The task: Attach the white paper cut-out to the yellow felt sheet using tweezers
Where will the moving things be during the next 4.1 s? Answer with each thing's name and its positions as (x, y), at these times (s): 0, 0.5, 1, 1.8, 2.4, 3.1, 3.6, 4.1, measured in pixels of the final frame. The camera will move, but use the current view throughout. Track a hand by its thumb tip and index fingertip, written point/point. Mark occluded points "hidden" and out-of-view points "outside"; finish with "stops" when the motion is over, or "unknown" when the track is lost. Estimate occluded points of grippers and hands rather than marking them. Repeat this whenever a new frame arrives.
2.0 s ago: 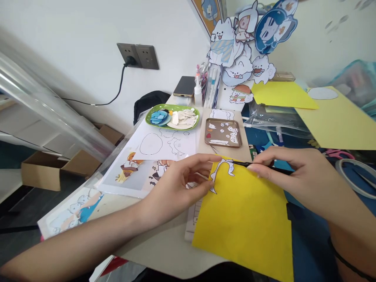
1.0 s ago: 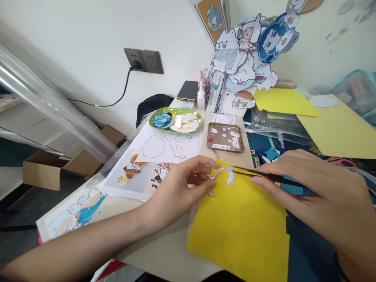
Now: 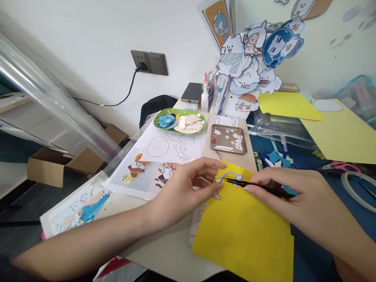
curved white paper cut-out: (226, 179) (227, 180) (227, 178) (228, 178) (226, 178) (224, 179) (227, 182) (234, 176)
black tweezers: (258, 187) (260, 188) (260, 186) (260, 187) (258, 187) (264, 192) (274, 171) (284, 165)
left hand: (225, 184)/(228, 169) (226, 187)/(229, 170) (226, 194)/(229, 168) (224, 191)/(229, 168) (222, 183)/(228, 169) (220, 183)/(225, 168) (225, 186)/(226, 165) (221, 174)/(226, 182)
right hand: (249, 186)/(250, 193) (251, 185)/(253, 192) (250, 184)/(253, 192) (249, 184)/(253, 191) (249, 187)/(253, 192) (255, 193)/(257, 193) (251, 177)/(250, 180) (259, 172)/(260, 180)

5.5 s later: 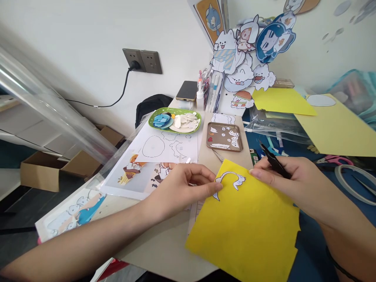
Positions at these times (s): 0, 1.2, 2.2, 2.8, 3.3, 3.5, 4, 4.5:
yellow felt sheet with jagged edge: (244, 223) (242, 226) (239, 237) (235, 243) (229, 232) (236, 229) (236, 220) (240, 228)
curved white paper cut-out: (228, 179) (223, 182) (214, 197) (217, 200) (227, 180) (228, 178) (233, 166) (234, 172)
black tweezers: (274, 162) (273, 167) (264, 178) (242, 179) (247, 173) (254, 168) (264, 154) (265, 160)
left hand: (225, 188)/(220, 188) (222, 182)/(224, 185) (229, 185)/(224, 200) (232, 188)/(232, 194) (229, 190)/(224, 193) (229, 195)/(223, 194) (226, 182)/(218, 194) (227, 195)/(219, 195)
right hand: (251, 171)/(255, 181) (248, 178)/(256, 187) (238, 187)/(248, 197) (225, 196)/(233, 201) (230, 192)/(239, 195) (234, 183)/(260, 189) (251, 158)/(261, 180) (244, 170)/(243, 177)

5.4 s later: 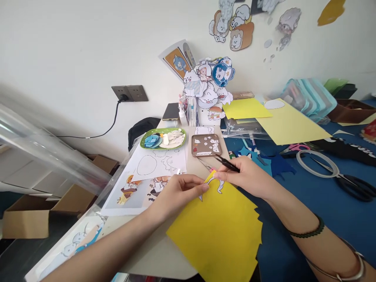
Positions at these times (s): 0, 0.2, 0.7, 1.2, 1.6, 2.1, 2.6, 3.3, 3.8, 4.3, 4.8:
yellow felt sheet with jagged edge: (217, 230) (214, 232) (206, 236) (217, 219) (219, 214) (268, 140) (290, 121) (303, 118) stops
curved white paper cut-out: (211, 184) (208, 186) (204, 191) (211, 171) (212, 167) (288, 109) (318, 123) (318, 125) (318, 125) (318, 125) (323, 121)
black tweezers: (227, 164) (225, 167) (216, 181) (227, 166) (229, 162) (329, 114) (368, 109) (297, 157) (303, 151) (323, 181) (323, 181)
left hand: (210, 187)/(210, 192) (207, 183)/(206, 191) (208, 183)/(209, 188) (205, 182)/(205, 189) (205, 185)/(204, 191) (189, 164)/(198, 171) (199, 168)/(203, 174) (197, 173)/(201, 176) (197, 172)/(200, 175) (196, 180)/(201, 181) (193, 180)/(199, 181)
right hand: (214, 174)/(219, 182) (213, 180)/(225, 188) (208, 198)/(224, 193) (217, 180)/(218, 180) (219, 173)/(221, 177) (288, 126)/(293, 133) (345, 110)/(338, 116) (293, 160)/(285, 163) (293, 152)/(297, 163) (242, 133)/(239, 127) (288, 114)/(289, 110)

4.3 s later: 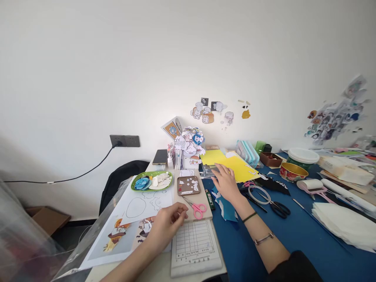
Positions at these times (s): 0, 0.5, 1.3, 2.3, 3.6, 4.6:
yellow felt sheet with jagged edge: (240, 169) (240, 169) (244, 165) (245, 168) (255, 160) (265, 154)
curved white paper cut-out: (254, 172) (255, 169) (258, 165) (257, 166) (267, 164) (279, 163)
stack of pale yellow and blue felt sheets: (236, 157) (236, 157) (243, 152) (245, 157) (250, 152) (264, 143)
small bright yellow felt sheet: (213, 157) (213, 157) (213, 157) (213, 157) (212, 143) (219, 154)
left hand: (185, 212)/(189, 214) (183, 213)/(186, 215) (182, 209)/(183, 208) (187, 198)/(188, 194) (220, 160)/(212, 151) (225, 174)/(225, 162)
right hand: (214, 176)/(212, 172) (237, 164)/(238, 161) (256, 169)/(256, 168) (258, 167)/(255, 170) (265, 166)/(262, 167) (273, 165)/(272, 165)

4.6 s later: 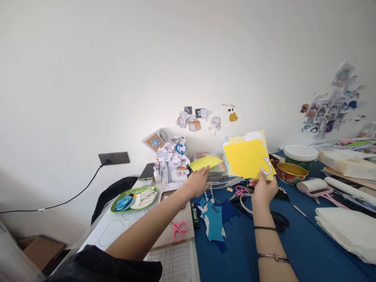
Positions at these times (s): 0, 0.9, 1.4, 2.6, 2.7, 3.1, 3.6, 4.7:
yellow felt sheet with jagged edge: (247, 159) (151, 198) (145, 247) (145, 256) (148, 243) (206, 237) (141, 244) (162, 231)
curved white paper cut-out: (267, 166) (180, 200) (173, 244) hidden hidden (204, 196) (154, 201) (176, 195)
stack of pale yellow and blue felt sheets: (247, 146) (151, 169) (148, 215) (138, 223) (131, 225) (146, 233) (149, 240) (161, 249)
small bright yellow felt sheet: (205, 163) (212, 169) stops
left hand: (212, 184)/(211, 171) (143, 215)/(144, 211) (133, 268)/(136, 256) outside/(120, 247) outside/(121, 246) (126, 269)/(135, 251) (130, 277)/(136, 265) (123, 253)/(139, 235)
right hand: (260, 170)/(261, 169) (185, 200)/(185, 194) (170, 231)/(165, 225) (180, 231)/(186, 226) (186, 220)/(190, 215) (207, 191)/(210, 183) (158, 200)/(165, 198) (180, 194)/(186, 188)

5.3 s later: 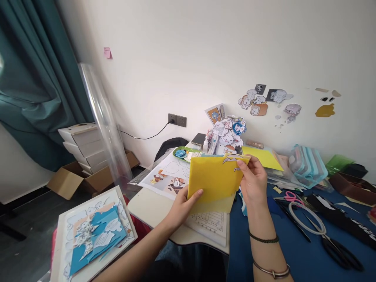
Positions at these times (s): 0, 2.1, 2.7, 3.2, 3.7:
yellow felt sheet with jagged edge: (216, 179) hidden (95, 233) (101, 230) (101, 230)
stack of pale yellow and blue felt sheets: (213, 192) hidden (98, 247) (105, 243) (105, 243)
right hand: (238, 161)/(242, 156) (235, 169)/(239, 166) (232, 168)/(236, 166) (232, 168)/(235, 168) (244, 161)/(245, 171)

